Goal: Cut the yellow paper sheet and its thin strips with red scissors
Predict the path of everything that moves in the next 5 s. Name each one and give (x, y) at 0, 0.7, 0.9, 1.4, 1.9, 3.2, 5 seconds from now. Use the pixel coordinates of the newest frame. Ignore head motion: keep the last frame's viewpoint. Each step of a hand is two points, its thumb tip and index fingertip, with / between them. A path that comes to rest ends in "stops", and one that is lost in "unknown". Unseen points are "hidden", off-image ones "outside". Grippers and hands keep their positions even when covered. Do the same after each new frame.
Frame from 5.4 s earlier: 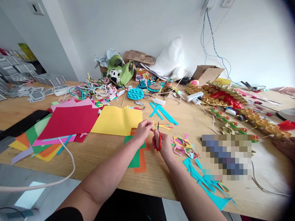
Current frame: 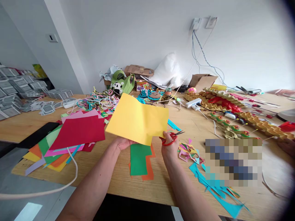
red scissors: (171, 137) (158, 144) (156, 143) (156, 140) (155, 149) (156, 145) (176, 133)
yellow paper sheet: (138, 121) (148, 123) (146, 120) (134, 116) (137, 115) (139, 119) (141, 132)
left hand: (135, 130)/(135, 126) (128, 122)/(136, 122) (130, 125)/(131, 121) (125, 121)/(124, 116) (122, 122)/(123, 118) (127, 125)/(125, 118) unknown
right hand: (165, 132)/(167, 136) (151, 136)/(155, 141) (148, 137)/(152, 140) (147, 138)/(151, 144) (147, 148)/(153, 154) (148, 141)/(151, 148) (169, 129)/(170, 132)

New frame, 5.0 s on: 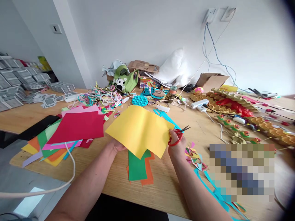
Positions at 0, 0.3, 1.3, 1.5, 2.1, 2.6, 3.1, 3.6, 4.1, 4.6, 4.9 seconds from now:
yellow paper sheet: (141, 131) (149, 131) (143, 118) (146, 118) (144, 121) (146, 118) (146, 116) (144, 117) (142, 114) (135, 113) (140, 155)
right hand: (171, 131)/(172, 134) (175, 130)/(174, 132) (166, 130)/(166, 127) (167, 130)/(168, 127) (165, 131)/(165, 127) (167, 130)/(168, 123) (171, 128)/(169, 123) (171, 128)/(168, 122) (168, 130)/(166, 125) (184, 125)/(176, 130) (187, 123)/(173, 128)

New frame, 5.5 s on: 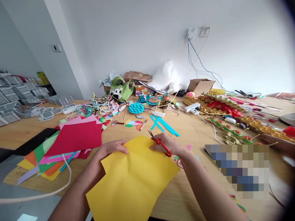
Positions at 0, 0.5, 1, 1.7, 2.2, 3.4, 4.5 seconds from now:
red scissors: (159, 144) (166, 129) (161, 131) (158, 140) (156, 142) (149, 147) (150, 147)
yellow paper sheet: (131, 179) (136, 124) (132, 125) (119, 119) (125, 119) (114, 120) (115, 119)
left hand: (128, 155)/(137, 148) (124, 149)/(134, 133) (133, 136)/(133, 130) (126, 130)/(125, 130) (130, 133)/(132, 132) (126, 129)/(127, 125) (126, 129)/(127, 124)
right hand: (152, 149)/(158, 149) (157, 124)/(157, 123) (154, 127)/(152, 125) (155, 131)/(151, 136) (148, 136)/(152, 142) (142, 138)/(144, 150) (142, 138)/(144, 149)

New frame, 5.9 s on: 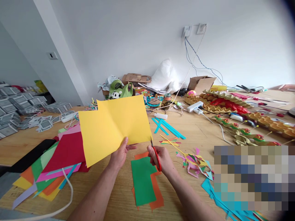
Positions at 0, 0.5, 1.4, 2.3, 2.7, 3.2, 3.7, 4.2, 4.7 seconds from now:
yellow paper sheet: (116, 127) (116, 127) (117, 128) (120, 128) (120, 128) (121, 128) stops
left hand: (129, 137)/(130, 131) (129, 137)/(130, 131) (130, 138)/(131, 132) (131, 138)/(134, 136) (132, 138)/(133, 136) (132, 139)/(134, 133) (133, 140)/(134, 139) (133, 140)/(136, 137) (134, 140)/(137, 137)

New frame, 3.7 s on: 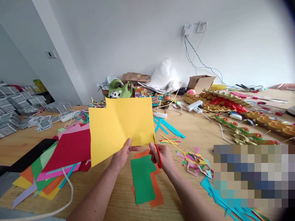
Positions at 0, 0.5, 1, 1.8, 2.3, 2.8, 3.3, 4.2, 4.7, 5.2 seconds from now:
yellow paper sheet: (123, 128) (123, 127) (123, 127) (125, 128) (126, 128) (126, 128) (127, 129) (129, 129) stops
left hand: (132, 139)/(134, 138) (133, 139)/(136, 136) (134, 139)/(137, 136) (135, 140)/(136, 134) (135, 140)/(138, 135) (136, 140)/(138, 134) (136, 141)/(141, 139) (139, 142)/(141, 136) stops
right hand: (149, 142)/(151, 155) (149, 142)/(151, 155) (148, 143)/(153, 155) (149, 142)/(153, 154) (150, 142)/(153, 153) (150, 142)/(154, 154) (150, 142)/(154, 153) (152, 140)/(157, 152) stops

